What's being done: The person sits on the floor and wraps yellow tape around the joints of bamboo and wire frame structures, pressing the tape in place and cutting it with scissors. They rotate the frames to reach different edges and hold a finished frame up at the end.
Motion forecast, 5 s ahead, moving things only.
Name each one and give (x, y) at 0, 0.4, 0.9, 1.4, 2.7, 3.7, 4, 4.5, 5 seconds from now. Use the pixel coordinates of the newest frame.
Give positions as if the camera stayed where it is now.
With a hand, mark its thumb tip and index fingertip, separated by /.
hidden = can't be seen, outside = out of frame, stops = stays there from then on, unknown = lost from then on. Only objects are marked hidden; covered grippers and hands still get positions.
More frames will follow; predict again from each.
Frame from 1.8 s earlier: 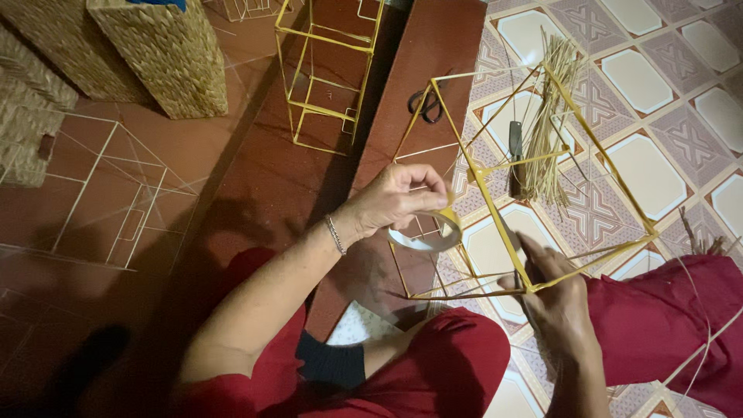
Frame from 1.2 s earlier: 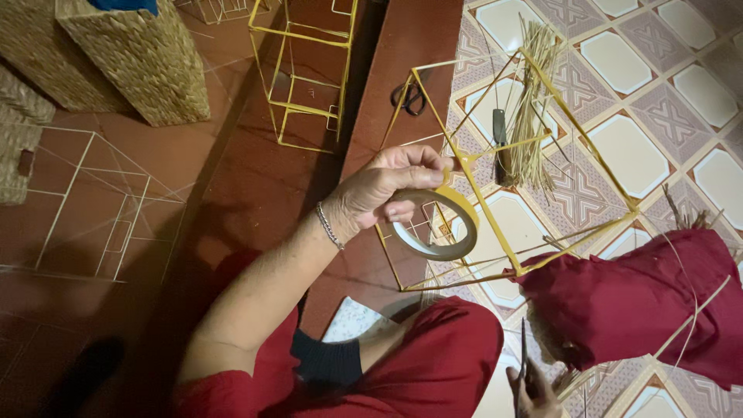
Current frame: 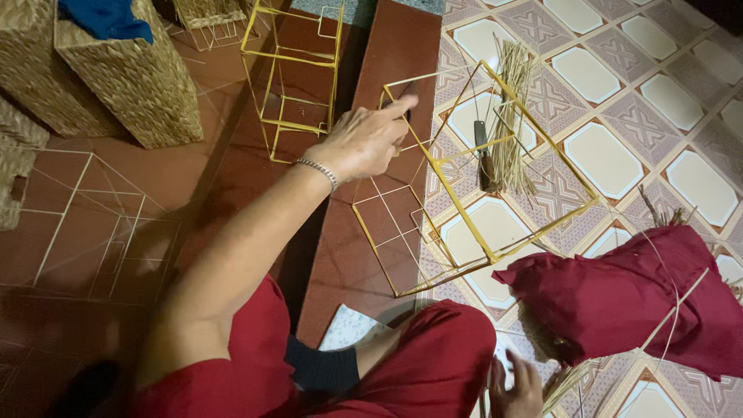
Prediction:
yellow-taped wire box frame: (464, 183) (457, 185) (463, 175) (450, 169) (470, 169) (461, 167) (459, 167) (461, 168) (467, 180)
roll of yellow tape: hidden hidden (441, 261) (465, 348) hidden (460, 271) (457, 272) (442, 262) (350, 219)
left hand: (390, 149)/(389, 148) (389, 166)/(385, 169) (458, 263)/(453, 255) (465, 353)/(457, 348) (436, 307)/(452, 294) (461, 302)/(487, 260) (460, 301)/(485, 259) (426, 277)/(453, 244) (391, 229)/(379, 217)
right hand: (499, 357)/(515, 343) (483, 265)/(490, 254) (512, 230)/(497, 226) (526, 181)/(515, 187) (451, 300)/(463, 295) (518, 261)/(520, 261) (514, 263)/(518, 266) (516, 257)/(539, 257) (529, 259)/(546, 266)

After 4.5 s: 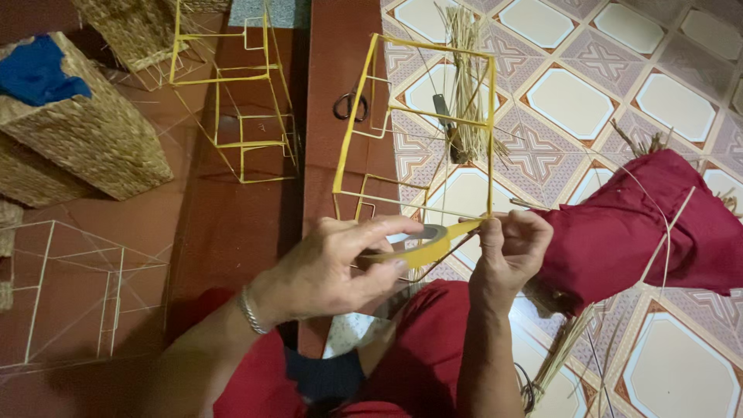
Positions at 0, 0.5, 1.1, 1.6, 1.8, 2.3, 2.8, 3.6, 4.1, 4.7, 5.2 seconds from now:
yellow-taped wire box frame: (416, 149) (426, 159) (425, 157) (425, 154) (427, 156) (399, 148) (393, 147) (397, 141) (393, 137) (394, 158) (393, 135)
roll of yellow tape: (409, 247) (311, 226) (307, 209) (304, 197) (303, 193) (329, 192) (328, 194) hidden hidden (345, 227) (356, 217)
large dark metal scissors: (525, 387) (525, 387) (525, 387) (525, 387) (525, 387) (525, 387) (525, 387) (525, 387) (525, 387) (498, 364) (516, 354)
left hand: (396, 266)/(415, 227) (353, 227)/(341, 217) (355, 185)/(348, 182) (356, 186)/(352, 189) (377, 205)/(371, 203) (415, 196)/(395, 203) (417, 202)/(399, 198) (391, 205)/(379, 209) (398, 219)/(398, 194) (347, 230)/(341, 195) (376, 218)/(370, 201)
right hand: (491, 223)/(513, 217) (505, 221)/(523, 224) (494, 222)/(488, 218) (483, 208)/(489, 204) (501, 191)/(506, 188) (475, 159)/(478, 157) (463, 149)/(469, 146) (502, 151)/(494, 160) (530, 172)/(514, 159) (490, 374)/(503, 369) (513, 354)/(531, 352)

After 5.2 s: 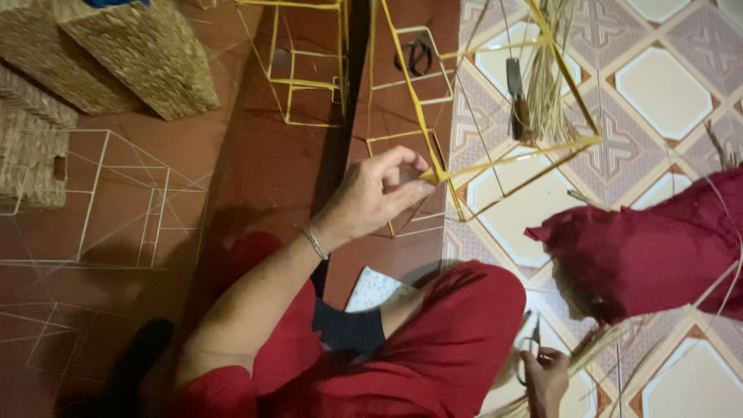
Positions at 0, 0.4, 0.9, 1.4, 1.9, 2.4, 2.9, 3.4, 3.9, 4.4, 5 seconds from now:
yellow-taped wire box frame: (470, 99) (468, 103) (468, 103) (468, 103) (468, 103) (467, 115) (447, 117) (421, 128) (421, 107) (422, 122) (422, 122)
roll of yellow tape: (406, 182) (402, 194) (406, 194) (402, 196) (398, 199) (394, 201) (399, 138) (387, 108) (370, 163) (403, 261) (433, 252)
large dark metal scissors: (533, 348) (499, 290) (456, 252) (455, 249) (541, 353) (511, 369) (523, 365) stops
left hand: (427, 187)/(424, 168) (427, 189)/(427, 183) (436, 193)/(436, 187) (425, 203)/(426, 200) (423, 242)/(420, 240) (409, 194)/(403, 195) (411, 86)/(410, 87) (391, 59)/(389, 67) (358, 118)/(358, 117) (421, 254)/(427, 250) (427, 281)/(440, 229)
right hand: (525, 345)/(544, 348) (543, 312)/(480, 258) (490, 268)/(451, 214) (464, 251)/(457, 217) (525, 350)/(555, 343) (508, 356)/(525, 353) (439, 270)/(441, 258) (467, 262)/(448, 264) (493, 200)/(470, 198) (449, 264)/(449, 255) (476, 241)/(480, 248)

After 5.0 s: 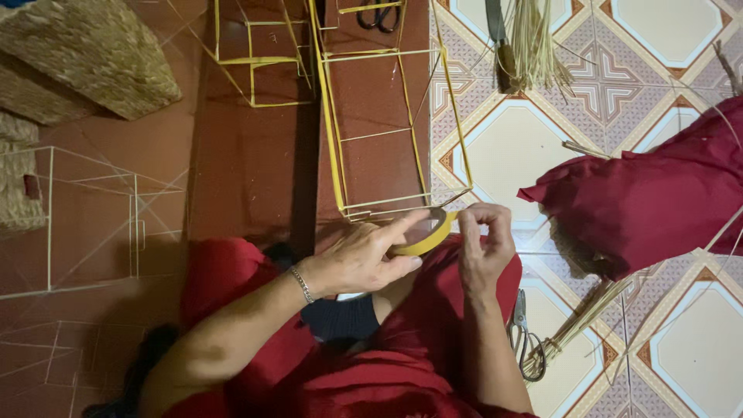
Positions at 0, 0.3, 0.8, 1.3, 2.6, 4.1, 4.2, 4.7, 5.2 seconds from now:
yellow-taped wire box frame: (389, 91) (386, 89) (385, 88) (391, 92) (391, 96) (398, 118) (391, 99) stops
roll of yellow tape: (418, 232) (417, 220) (401, 220) (354, 215) (294, 207) hidden hidden hidden (362, 235)
large dark metal scissors: (525, 337) (525, 337) (525, 337) (525, 337) (525, 337) (511, 333) (516, 332) (526, 288) (425, 269)
left hand: (415, 264)/(424, 207) (424, 236)/(434, 188) (411, 221)/(415, 189) (357, 206)/(361, 195) (360, 207)/(348, 214) (364, 212)/(359, 175) (360, 209)/(355, 173) (387, 210)/(382, 209) (383, 213)/(378, 213)
right hand: (466, 213)/(470, 219) (471, 194)/(475, 199) (471, 190)/(487, 184) (479, 187)/(496, 185) (469, 192)/(469, 189) (504, 331)/(522, 340) (512, 330)/(525, 335) (543, 280)/(515, 281) (437, 282)/(414, 255)

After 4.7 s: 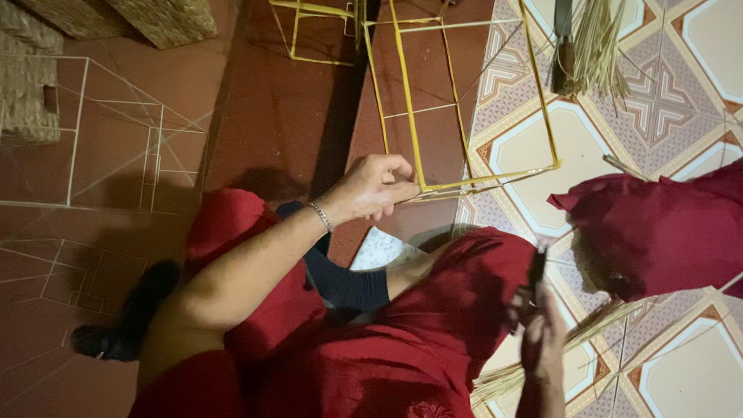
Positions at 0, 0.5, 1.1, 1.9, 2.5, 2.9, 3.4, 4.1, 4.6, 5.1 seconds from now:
yellow-taped wire box frame: (455, 81) (455, 81) (455, 81) (455, 81) (455, 81) (455, 81) (451, 63) (459, 63) (459, 64) (449, 77)
roll of yellow tape: hidden (386, 211) (396, 213) (405, 221) (411, 226) hidden hidden hidden hidden hidden
large dark metal scissors: (533, 293) (441, 257) (433, 236) (421, 236) (553, 305) (540, 315) (522, 350) stops
left hand: (417, 190)/(411, 188) (412, 193)/(406, 192) (415, 198)/(409, 198) (402, 203)/(397, 205) (426, 225)/(415, 220) (437, 216)/(428, 213) (438, 225)/(448, 207) (431, 229)/(438, 226) (430, 222)/(435, 218) (374, 186)/(366, 187)
right hand: (552, 289)/(522, 284) (454, 270)/(431, 240) (436, 243)/(427, 221) (421, 238)/(418, 217) (542, 300)/(581, 296) (542, 287)/(559, 283) (438, 170)/(447, 169) (434, 77)/(447, 92) (424, 54)/(429, 84) (487, 178)/(484, 172)

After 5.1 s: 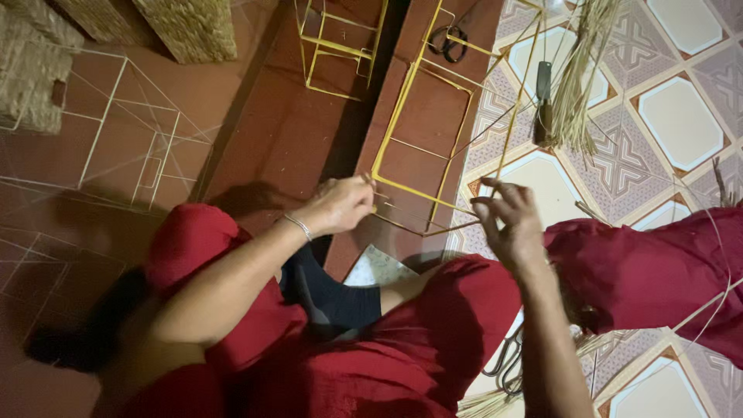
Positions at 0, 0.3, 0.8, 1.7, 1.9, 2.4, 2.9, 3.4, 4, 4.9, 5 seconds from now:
yellow-taped wire box frame: (450, 116) (442, 117) (442, 141) (449, 133) (442, 135) (436, 137) stops
roll of yellow tape: hidden (315, 210) (315, 253) (309, 229) (306, 223) (356, 217) (365, 216) (375, 215) (368, 179) hidden hidden
left hand: (372, 207)/(363, 207) (325, 198)/(319, 196) (324, 255)/(322, 251) (313, 206)/(310, 208) (309, 205)/(307, 204) (362, 210)/(363, 205) (388, 229)/(395, 215) (361, 242)/(370, 218) (387, 170)/(369, 158) (392, 159)/(390, 155) (390, 161)/(392, 155)
right hand: (477, 207)/(475, 202) (402, 227)/(420, 197) (491, 165)/(489, 160) (481, 209)/(500, 217) (478, 210)/(485, 210) (439, 211)/(443, 204) (402, 228)/(407, 221) (449, 174)/(448, 171) (481, 113)/(487, 114) (471, 95)/(474, 99) (475, 95)/(484, 97)

